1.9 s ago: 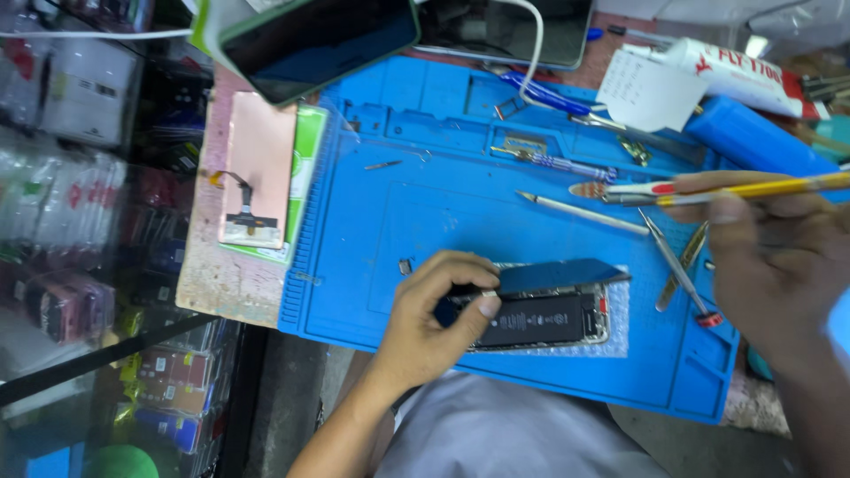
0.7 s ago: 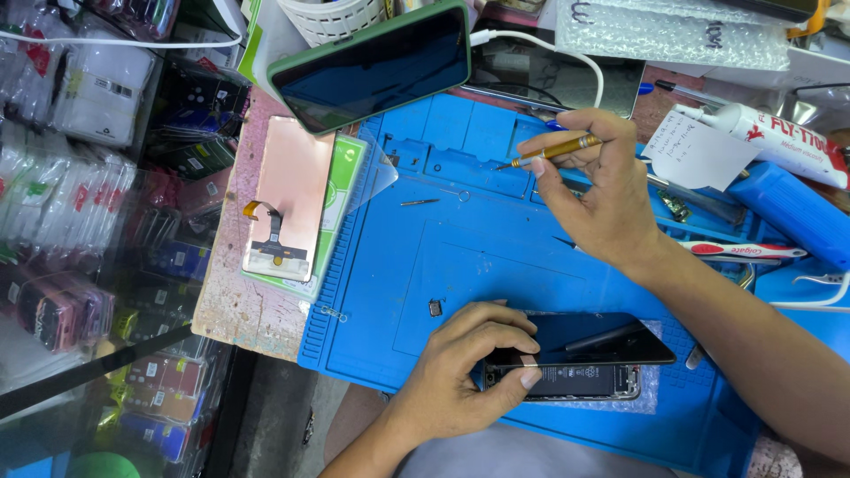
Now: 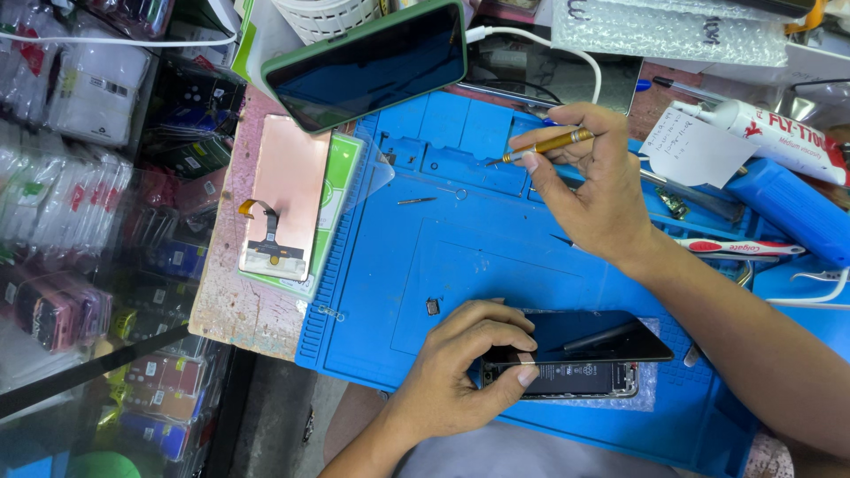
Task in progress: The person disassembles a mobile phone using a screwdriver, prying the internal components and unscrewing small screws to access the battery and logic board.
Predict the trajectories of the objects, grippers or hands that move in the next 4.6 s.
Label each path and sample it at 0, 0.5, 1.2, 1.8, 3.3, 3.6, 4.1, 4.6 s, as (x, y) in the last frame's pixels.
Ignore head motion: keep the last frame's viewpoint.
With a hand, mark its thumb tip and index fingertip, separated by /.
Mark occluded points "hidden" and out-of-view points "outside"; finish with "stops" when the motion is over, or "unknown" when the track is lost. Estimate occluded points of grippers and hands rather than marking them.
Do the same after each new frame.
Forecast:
gold precision screwdriver: (549, 145) (545, 145) (530, 207) (485, 247) (556, 145) (551, 145) (606, 178) (642, 257)
black phone with detached screen: (568, 357) (569, 357) (564, 365) (558, 340) (551, 344) (551, 344) (554, 345) (573, 351)
left hand: (533, 373)/(528, 346) (534, 373)/(528, 346) (516, 399)/(513, 377) (517, 399)/(516, 374) (511, 387)/(514, 361) (510, 388)/(513, 361) (513, 386)/(518, 363) (534, 394)/(539, 371)
right hand: (532, 157)/(560, 118) (530, 155)/(561, 117) (502, 209)/(530, 189) (475, 253)/(493, 231) (545, 145)/(581, 135) (541, 145)/(574, 136) (596, 170)/(632, 159) (647, 243)/(669, 233)

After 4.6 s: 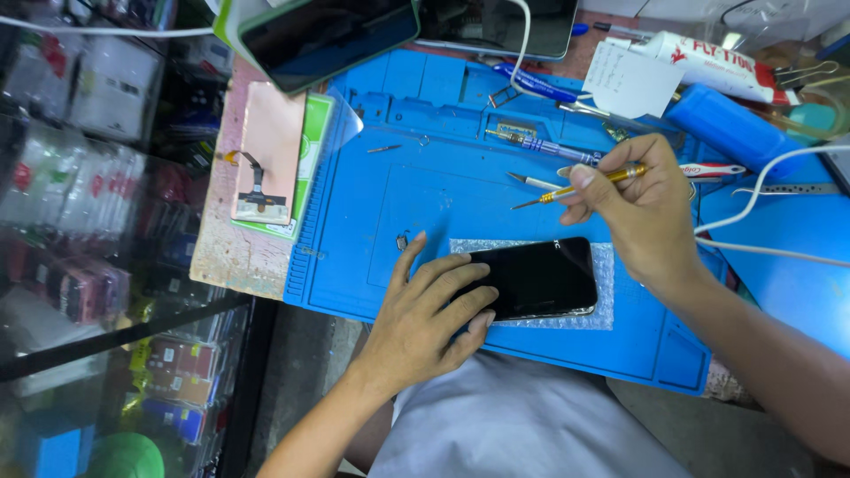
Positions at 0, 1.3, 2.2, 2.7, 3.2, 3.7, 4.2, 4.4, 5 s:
gold precision screwdriver: (584, 186) (592, 231) (456, 201) (454, 212) (466, 284) (468, 278) (467, 282) (468, 282) (475, 285)
left hand: (489, 318)/(491, 294) (498, 239)/(495, 224) (412, 286)/(408, 275) (410, 288)/(404, 279) (405, 279)/(405, 267) (413, 275)/(411, 264) (410, 276)/(406, 264) (412, 279)/(406, 268) (424, 281)/(421, 271)
right hand: (586, 170)/(607, 160) (580, 231)/(625, 217) (446, 204)/(467, 190) (443, 212)/(465, 193) (463, 286)/(496, 282) (462, 282)/(499, 277) (462, 284)/(496, 282) (461, 286)/(496, 283) (476, 288)/(504, 288)

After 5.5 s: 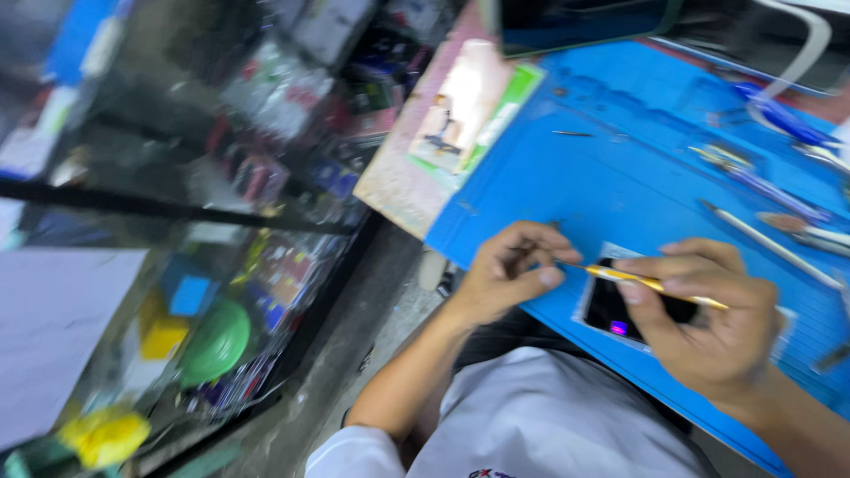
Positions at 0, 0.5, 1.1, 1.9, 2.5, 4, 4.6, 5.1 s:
gold precision screwdriver: (648, 283) outside outside outside (813, 314) (765, 290) (728, 284) (741, 269)
black phone with detached screen: (657, 308) (660, 285) (659, 287) (662, 279) (646, 284) (650, 270) (646, 269) (654, 270)
left hand: (554, 274)/(560, 245) (590, 313)/(618, 251) (621, 314)/(679, 258) (666, 221)/(657, 225) (626, 216)/(624, 222) (633, 198)/(625, 205) (641, 197)/(634, 205) (658, 215)/(646, 217)
right hand: (631, 280)/(674, 276) (837, 300)/outside outside outside (772, 312)/outside (731, 288)/(825, 253) (703, 288)/(728, 269) (726, 279)/(759, 269)

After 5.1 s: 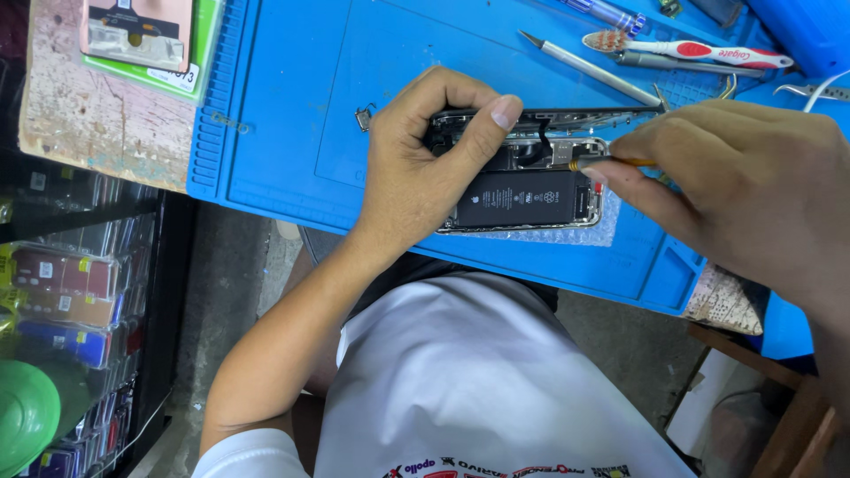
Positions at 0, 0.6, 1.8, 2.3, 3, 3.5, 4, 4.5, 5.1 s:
gold precision screwdriver: (611, 162) (582, 165) (595, 160) (600, 160) (591, 160) (587, 161) (583, 162) (582, 162) (571, 163)
left hand: (509, 112)/(497, 116) (499, 111)/(489, 117) (500, 195)/(499, 178) (506, 237)/(504, 181) (515, 246)/(514, 171) (515, 244)/(510, 178) stops
right hand: (596, 179)/(629, 157) (588, 185)/(602, 168) (590, 178)/(616, 164) (593, 178)/(615, 160) (591, 186)/(609, 160) (593, 180)/(622, 169) (592, 178)/(612, 162) (586, 183)/(611, 164) (580, 190)/(608, 162)

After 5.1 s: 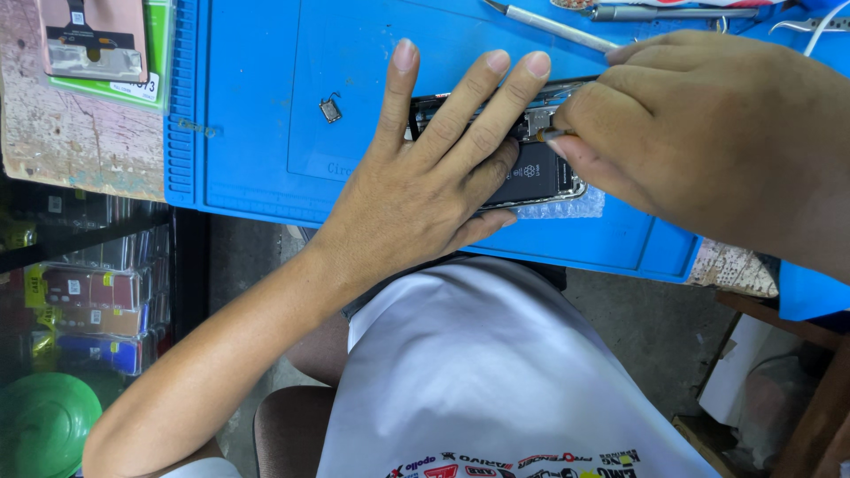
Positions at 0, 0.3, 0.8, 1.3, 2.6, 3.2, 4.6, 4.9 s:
gold precision screwdriver: (552, 134) (550, 134) (542, 136) (551, 135) hidden hidden (724, 161) (726, 188)
left hand: (505, 227)/(496, 159) (505, 226)/(497, 155) (502, 227)/(496, 159) (500, 226)/(496, 155) (471, 105)/(483, 30) (472, 89)/(478, 34) (452, 98)/(474, 52) (467, 208)/(505, 177)
right hand: (565, 162)/(593, 128) (566, 159)/(611, 128) (561, 160)/(610, 133) (573, 164)/(618, 138) (541, 160)/(551, 144) (536, 156)/(541, 134) (711, 146)/(745, 130) (728, 190)/(727, 183)

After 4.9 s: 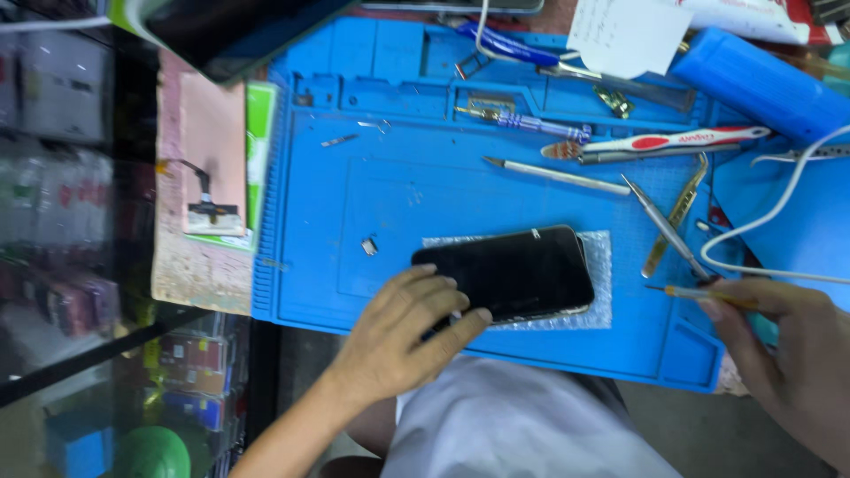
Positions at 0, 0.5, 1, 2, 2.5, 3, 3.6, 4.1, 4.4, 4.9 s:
gold precision screwdriver: (704, 295) (527, 86) (482, 61) (521, 149) (583, 296) (536, 285) (525, 278) (543, 268) (548, 266) (561, 262)
left hand: (460, 328)/(485, 309) (463, 334)/(478, 312) (457, 338)/(450, 312) (297, 226)/(294, 207) (401, 238)/(411, 240) (443, 241)/(458, 245) (442, 234)/(459, 231) (435, 230)/(456, 232) (406, 221)/(449, 240) (416, 232)/(453, 228)
right hand: (704, 298)/(707, 289) (511, 100)/(559, 58) (470, 77)/(505, 35) (534, 173)/(547, 139) (576, 297)/(634, 308) (527, 282)/(580, 292) (518, 276)/(559, 290) (528, 266)/(584, 273) (532, 264)/(587, 269) (548, 259)/(611, 260)

